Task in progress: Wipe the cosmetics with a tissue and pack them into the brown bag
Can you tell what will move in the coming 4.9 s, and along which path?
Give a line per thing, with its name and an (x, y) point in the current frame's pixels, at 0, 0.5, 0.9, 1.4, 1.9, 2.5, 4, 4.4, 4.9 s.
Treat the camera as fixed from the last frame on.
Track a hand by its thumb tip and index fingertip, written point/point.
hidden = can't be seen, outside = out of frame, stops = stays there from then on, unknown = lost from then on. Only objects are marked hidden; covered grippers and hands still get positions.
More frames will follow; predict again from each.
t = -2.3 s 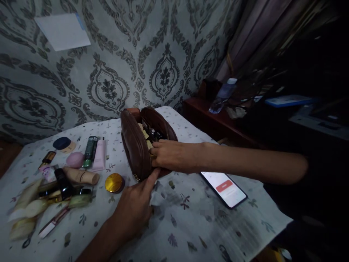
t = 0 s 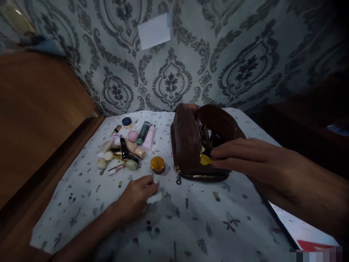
white tissue: (155, 197) (134, 185) (120, 177) (104, 168) (125, 172) (123, 172) (132, 168) (133, 167) (130, 172)
green jar with dark green lid: (132, 162) (132, 162) (133, 163) (127, 175) (136, 175) (134, 173) hidden hidden (134, 168)
left hand: (146, 195)/(154, 195) (131, 179)/(134, 179) (121, 173)/(125, 170) (106, 164)/(106, 164) (126, 174)/(128, 166) (121, 170)/(125, 165) (134, 174)/(131, 168) (136, 176)/(129, 167) (124, 179)/(129, 171)
right hand: (236, 167)/(207, 170) (159, 181)/(150, 165) (134, 171)/(133, 156) (127, 185)/(125, 165) (128, 180)/(128, 174) (127, 179)/(129, 170) (134, 179)/(133, 158) (144, 174)/(136, 164) (134, 177)/(128, 162)

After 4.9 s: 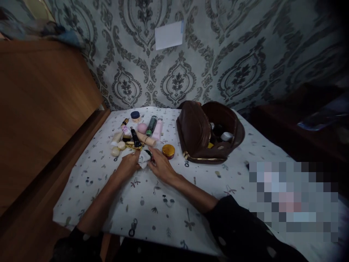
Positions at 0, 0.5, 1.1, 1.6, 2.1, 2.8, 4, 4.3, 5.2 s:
white tissue: (143, 159) (132, 155) (142, 176) (162, 182) (163, 180) (165, 180) (171, 174) (169, 153) (164, 158)
green jar with dark green lid: (148, 154) (146, 156) (152, 167) (172, 173) (181, 174) (175, 175) (184, 168) (191, 171) (188, 174)
left hand: (139, 164)/(143, 157) (132, 153)/(130, 148) (151, 155)/(148, 165) (172, 162)/(171, 165) (174, 160)/(171, 160) (176, 161)/(173, 167) (177, 164)/(177, 166) (172, 153)/(172, 147) (159, 162)/(169, 147)
right hand: (150, 161)/(145, 148) (143, 161)/(144, 149) (149, 175)/(151, 160) (167, 185)/(170, 163) (179, 183)/(177, 164) (174, 182)/(173, 165) (193, 166)/(182, 162) (188, 177)/(186, 161) (187, 184)/(185, 165)

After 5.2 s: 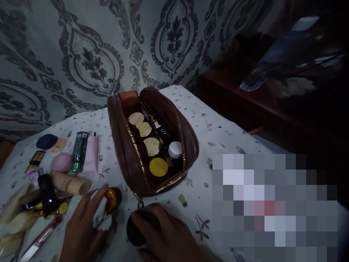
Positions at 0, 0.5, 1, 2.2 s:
white tissue: (100, 210) (102, 211) (123, 178) (115, 190)
green jar with dark green lid: (139, 229) (138, 228) (199, 186) hidden
left hand: (97, 219)/(104, 188) (101, 214)/(106, 186) (101, 195)/(140, 162) (99, 195)/(129, 170)
right hand: (141, 246)/(130, 214) (137, 246)/(127, 207) unknown

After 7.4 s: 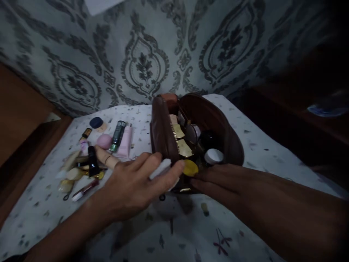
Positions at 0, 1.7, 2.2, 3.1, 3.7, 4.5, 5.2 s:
white tissue: (162, 172) hidden hidden hidden (73, 212) (93, 207) (81, 229)
small brownish jar with black lid: (82, 162) (82, 162) (82, 162) (75, 160) (87, 204) (112, 192) (95, 209)
left hand: (155, 176)/(180, 163) (100, 220)/(104, 220) (82, 230)/(91, 221) (77, 233)/(83, 223) (66, 213)/(82, 199) (90, 215)/(98, 188) (79, 198)/(90, 196)

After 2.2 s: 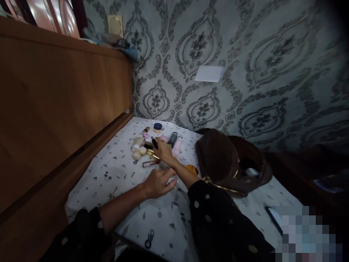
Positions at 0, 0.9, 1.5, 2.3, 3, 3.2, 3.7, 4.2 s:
white tissue: hidden hidden (169, 167) (174, 172) (162, 182) (167, 184) (167, 173) (164, 185)
small brownish jar with black lid: (148, 146) (149, 142) (172, 168) (175, 172) (167, 176) (173, 171) (173, 173) (169, 176)
left hand: (174, 180)/(175, 179) (175, 179)/(174, 176) (170, 166)/(172, 163) (175, 175)/(177, 164) (168, 163)/(168, 167) (173, 167)/(171, 171) (173, 173)/(171, 172) (170, 163)/(165, 173)
right hand: (155, 147)/(156, 139) (150, 143)/(149, 141) (170, 170)/(166, 163) (174, 180)/(175, 167) (168, 182)/(170, 170) (171, 177)/(175, 169) (170, 178)/(174, 172) (172, 183)/(171, 164)

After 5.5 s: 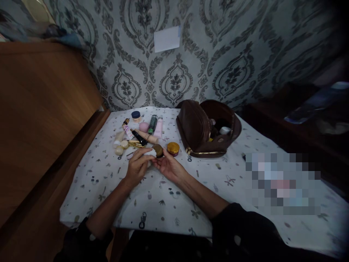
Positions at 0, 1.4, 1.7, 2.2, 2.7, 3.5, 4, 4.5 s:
white tissue: (151, 154) (166, 167) (168, 152) (174, 147) (167, 146) (138, 121) (135, 124) (152, 154)
small brownish jar with black lid: (158, 151) (183, 165) (182, 162) (177, 163) (175, 163) (175, 163) (175, 163) hidden
peach jar with navy lid: (136, 116) (136, 116) (136, 116) (136, 116) (136, 116) (137, 114) (137, 112) (161, 156)
left hand: (148, 158)/(155, 158) (169, 156)/(167, 155) (168, 148)/(171, 146) (180, 151)/(177, 141) (173, 149)/(173, 143) (144, 110)/(140, 112) (141, 111)/(135, 112) (163, 155)/(161, 147)
right hand: (160, 147)/(156, 150) (182, 170)/(178, 156) (180, 167)/(176, 154) (176, 164)/(175, 157) (170, 154)/(171, 147) (171, 154)/(171, 146) (175, 150)/(175, 141) (158, 167)/(162, 145)

